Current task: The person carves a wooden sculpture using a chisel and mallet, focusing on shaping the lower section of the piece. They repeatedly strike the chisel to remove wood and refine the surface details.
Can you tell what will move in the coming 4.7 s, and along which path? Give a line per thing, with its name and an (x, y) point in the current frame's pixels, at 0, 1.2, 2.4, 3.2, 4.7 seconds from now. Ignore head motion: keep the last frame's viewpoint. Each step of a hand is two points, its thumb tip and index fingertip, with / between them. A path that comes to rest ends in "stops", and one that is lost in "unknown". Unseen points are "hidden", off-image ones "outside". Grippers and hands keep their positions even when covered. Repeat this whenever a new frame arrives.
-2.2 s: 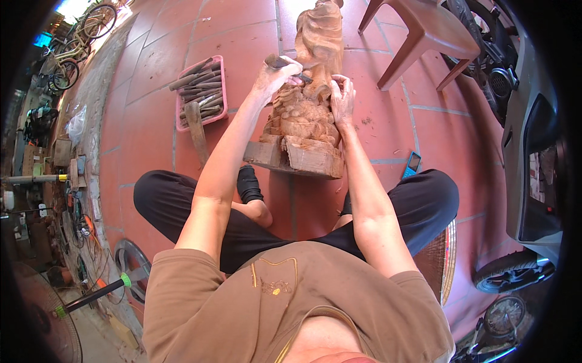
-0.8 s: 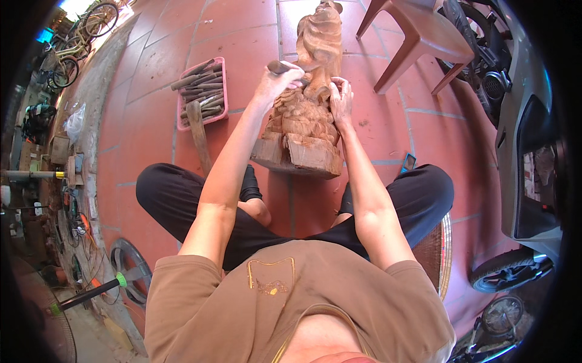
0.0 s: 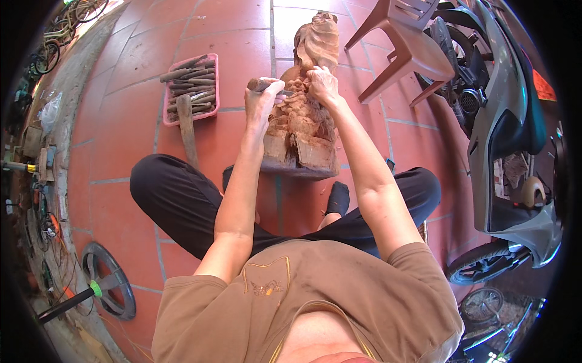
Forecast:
wooden-handled chisel: (267, 88) (264, 87) (279, 74) (295, 72) (298, 69)
left hand: (281, 82)/(280, 84) (277, 81)/(275, 82) (292, 70)/(290, 72) (305, 70)/(304, 72) (311, 67)/(311, 69)
right hand: (307, 82)/(311, 79) (343, 97)/(347, 98) (323, 86)/(322, 80) stops

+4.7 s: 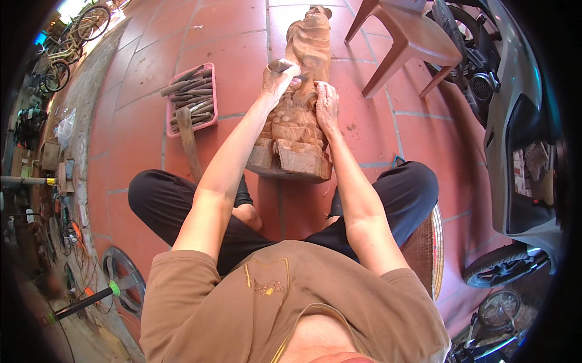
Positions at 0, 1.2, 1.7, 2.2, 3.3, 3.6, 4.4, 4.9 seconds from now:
wooden-handled chisel: (286, 71) (286, 79) (280, 84) (284, 80) (286, 82) (282, 75) (286, 78) (283, 83)
left hand: (298, 68)/(298, 69) (296, 74)/(296, 77) (290, 78)/(290, 83) (295, 73)/(295, 77) (300, 83)/(299, 84) (296, 75)/(296, 77) stops

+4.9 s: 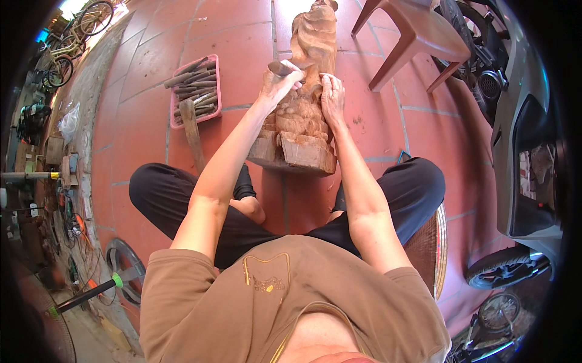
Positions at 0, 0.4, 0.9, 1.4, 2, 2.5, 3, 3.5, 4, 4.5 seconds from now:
wooden-handled chisel: (286, 74) (283, 73) (289, 67) (288, 67) (283, 59) (275, 56) (298, 48) (291, 56) (284, 53) (288, 46)
left hand: (300, 71)/(299, 73) (295, 72)/(295, 75) (304, 68)/(304, 70) (302, 67)/(302, 71) (299, 60)/(299, 63) (292, 58)/(292, 60) (309, 55)/(305, 58) (305, 56)/(302, 59) (297, 51)/(295, 55) (301, 46)/(298, 51)

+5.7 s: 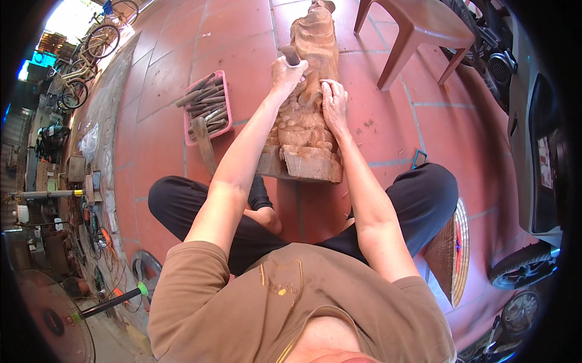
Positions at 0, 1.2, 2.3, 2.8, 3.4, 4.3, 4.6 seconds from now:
wooden-handled chisel: (294, 61) (285, 64) (291, 66) (285, 59) (290, 62) (285, 58) (282, 63)
left hand: (304, 60)/(300, 66) (297, 55)/(294, 59) (305, 65)/(300, 69) (299, 58)/(295, 63) (305, 63)/(300, 67) (296, 65)/(293, 68) (292, 65)/(289, 69)

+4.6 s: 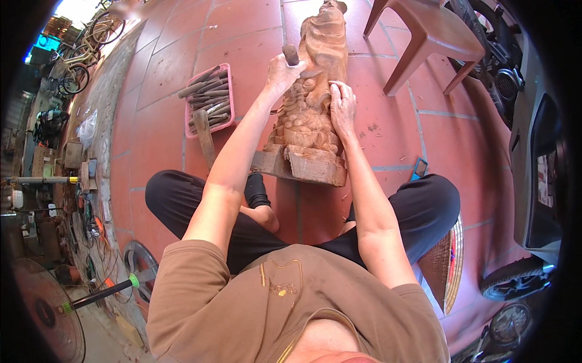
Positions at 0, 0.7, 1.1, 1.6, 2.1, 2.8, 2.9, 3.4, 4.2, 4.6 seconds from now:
wooden-handled chisel: (293, 61) (293, 57) (293, 60) (293, 57) (306, 54) (296, 61) (296, 62) (293, 62) (311, 65) (294, 60)
left hand: (303, 64)/(300, 68) (304, 62)/(303, 67) (306, 63)/(304, 67) (304, 60)/(300, 65) (312, 62)/(307, 65) (304, 71)/(302, 68) (305, 73)/(304, 69) (302, 71)/(298, 72) (317, 68)/(310, 65) (305, 66)/(298, 69)

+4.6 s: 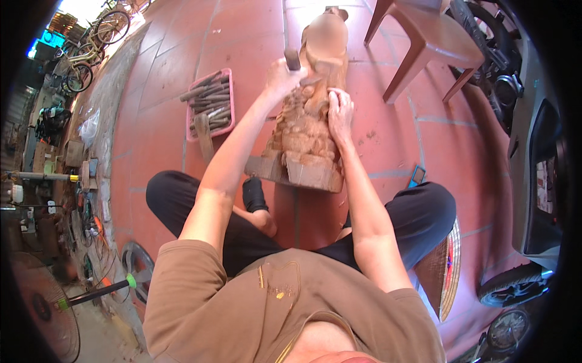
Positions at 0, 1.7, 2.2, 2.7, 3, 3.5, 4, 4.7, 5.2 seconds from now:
wooden-handled chisel: (295, 66) (289, 62) (298, 57) (259, 83) (264, 87) (229, 78) (287, 68) (298, 72) (289, 67)
left hand: (305, 72)/(298, 75) (303, 66)/(298, 71) (313, 61)/(306, 67) (263, 66)/(269, 78) (269, 71)/(274, 83) (235, 63)/(241, 70) (300, 66)/(301, 70) (306, 72)/(303, 78) (302, 66)/(301, 72)

